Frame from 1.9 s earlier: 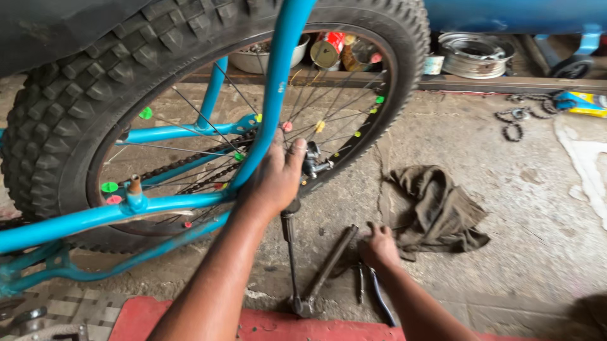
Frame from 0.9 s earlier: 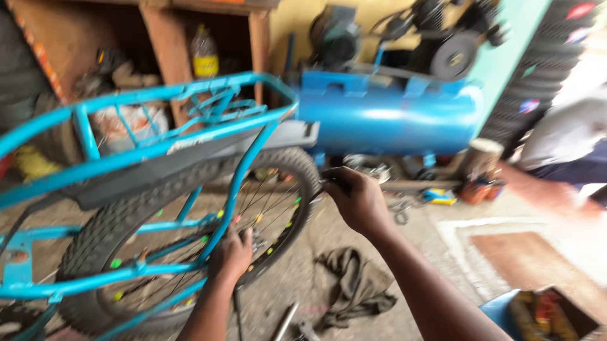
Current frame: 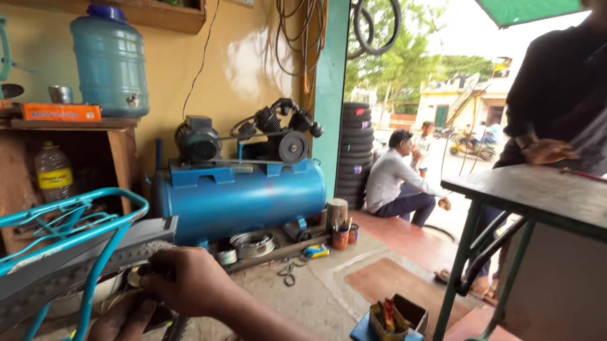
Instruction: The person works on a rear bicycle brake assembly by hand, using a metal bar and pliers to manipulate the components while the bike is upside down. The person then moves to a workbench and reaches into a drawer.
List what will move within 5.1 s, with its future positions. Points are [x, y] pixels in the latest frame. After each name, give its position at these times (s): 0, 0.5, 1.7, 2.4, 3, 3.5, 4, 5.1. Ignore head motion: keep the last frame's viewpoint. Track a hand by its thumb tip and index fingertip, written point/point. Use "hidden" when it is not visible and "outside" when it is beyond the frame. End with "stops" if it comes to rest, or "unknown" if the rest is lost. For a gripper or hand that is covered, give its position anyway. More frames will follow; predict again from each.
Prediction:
left hand: [154, 298]/[162, 286] outside/[49, 332] outside outside outside outside outside outside
right hand: [149, 277]/[153, 269] [134, 328]/[139, 328] outside outside outside outside outside outside

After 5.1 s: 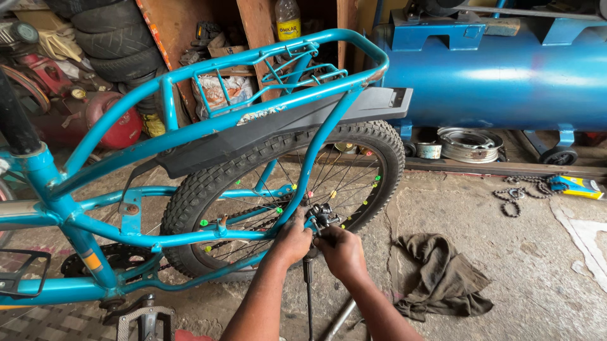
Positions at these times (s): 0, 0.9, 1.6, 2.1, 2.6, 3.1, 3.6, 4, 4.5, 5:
L-shaped metal hex key: [317, 235] [344, 232] [341, 229] [301, 252] [336, 236] [314, 235] [348, 213] [332, 220] [332, 226] [345, 231]
left hand: [308, 226]/[306, 205] [314, 204]/[312, 203] [315, 209]/[314, 213] [309, 207]/[310, 205] [310, 208]/[311, 207] [318, 203]/[321, 196] [336, 224]/[315, 197] [51, 167]/[48, 114] [213, 203]/[199, 176] [331, 245]/[324, 237]
right hand: [318, 241]/[320, 238] [364, 237]/[359, 253] [363, 213]/[354, 222] [283, 279]/[286, 281] [365, 240]/[362, 247] [304, 249]/[307, 258] [363, 208]/[354, 204] [351, 212]/[347, 208] [341, 220]/[343, 208] [356, 221]/[353, 212]

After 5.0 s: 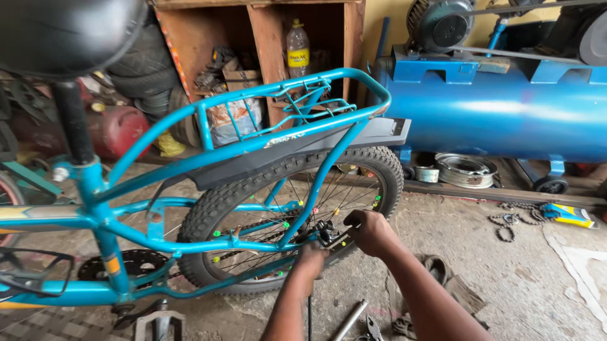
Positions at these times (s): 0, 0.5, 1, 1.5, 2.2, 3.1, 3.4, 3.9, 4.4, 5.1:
L-shaped metal hex key: [340, 238] [332, 239] [333, 258] [345, 261] [343, 239] [308, 240] [319, 238] [314, 240] [309, 242] [338, 224]
left hand: [327, 253]/[319, 245] [318, 241]/[323, 238] [327, 237]/[328, 250] [326, 244]/[330, 247] [320, 247]/[327, 244] [321, 243]/[326, 239] [325, 244]/[328, 242] [312, 240]/[308, 244] [307, 229]/[304, 240] [313, 230]/[317, 232]
right hand: [350, 228]/[348, 220] [344, 240]/[344, 247] [339, 254]/[333, 251] [387, 50]/[387, 39] [354, 246]/[350, 227] [315, 244]/[309, 238] [324, 241]/[318, 229] [323, 273]/[322, 266] [283, 262]/[285, 270] [354, 222]/[355, 227]

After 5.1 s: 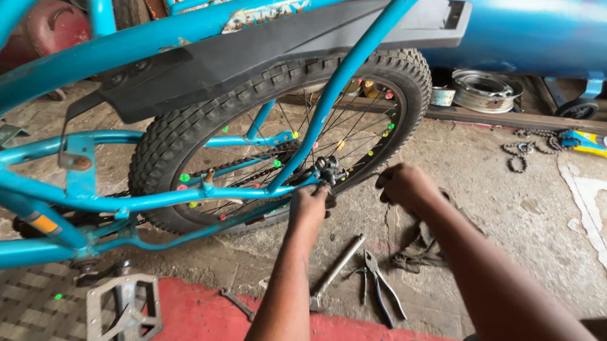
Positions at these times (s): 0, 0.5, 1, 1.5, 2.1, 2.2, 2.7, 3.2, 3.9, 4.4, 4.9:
L-shaped metal hex key: [358, 181] [356, 183] [351, 189] [350, 187] [361, 178] [354, 180] [337, 195] [344, 191] [351, 192] [345, 186] [349, 189]
right hand: [379, 179]/[379, 186] [379, 183]/[378, 189] [362, 184]/[374, 198] [362, 184]/[373, 197] [375, 168]/[379, 182] [372, 164]/[381, 184] [361, 195]/[369, 187] [348, 193]/[354, 192] [356, 179]/[361, 181] [356, 168]/[359, 175] [359, 163]/[363, 175]

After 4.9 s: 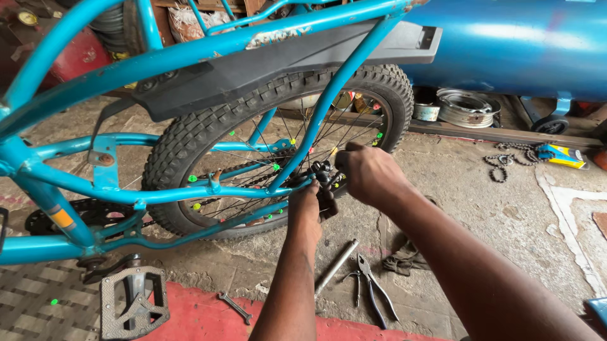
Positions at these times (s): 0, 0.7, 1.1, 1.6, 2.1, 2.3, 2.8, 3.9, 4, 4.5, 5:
L-shaped metal hex key: [336, 186] [327, 198] [313, 177] [263, 105] [255, 109] [250, 102] [245, 95] [325, 182] [324, 182] [324, 182] [319, 192]
turquoise bicycle: [163, 158] [163, 158] [163, 158] [122, 154] [115, 164] [112, 164] [115, 151] [142, 162] stops
bicycle rear wheel with coloured spoke beads: [283, 156] [283, 156] [276, 156] [287, 147] [270, 158] [266, 159] [263, 152] [271, 158] stops
left hand: [315, 181]/[322, 184] [312, 185]/[308, 194] [336, 155]/[325, 168] [204, 28]/[206, 42] [201, 37]/[201, 45] [193, 28]/[189, 33] [193, 16]/[194, 17] [305, 190]/[311, 190] [304, 190]/[311, 191] [304, 188]/[309, 186] [306, 189]/[314, 190]
right hand: [345, 161]/[350, 172] [331, 199]/[337, 190] [385, 138]/[369, 149] [392, 129]/[363, 131] [332, 111]/[315, 119] [390, 100]/[361, 108] [406, 92]/[375, 100] [336, 174]/[339, 168] [338, 173]/[341, 170] [337, 169]/[341, 170] [319, 194]/[335, 186]

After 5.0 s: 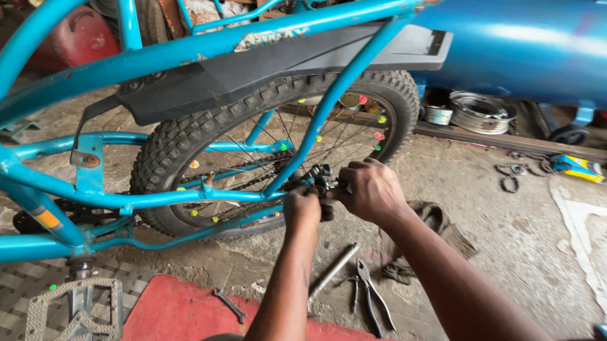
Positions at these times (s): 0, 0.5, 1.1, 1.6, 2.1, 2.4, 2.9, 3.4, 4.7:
L-shaped metal hex key: [329, 192] [337, 210] [338, 202] [333, 201] hidden hidden hidden hidden [362, 237]
left hand: [316, 189]/[324, 190] [324, 201]/[328, 208] [329, 200]/[333, 201] [329, 200]/[337, 202] [335, 198]/[338, 203] [338, 202]/[342, 203] [341, 205]/[340, 209] [336, 206]/[342, 212] [297, 179]/[289, 171]
right hand: [329, 195]/[346, 188] [345, 203]/[351, 197] [351, 188]/[354, 195] [343, 192]/[346, 197] [330, 205]/[340, 199] [332, 217]/[340, 207] [341, 205]/[349, 206] [352, 199]/[355, 196] [346, 179]/[343, 188]

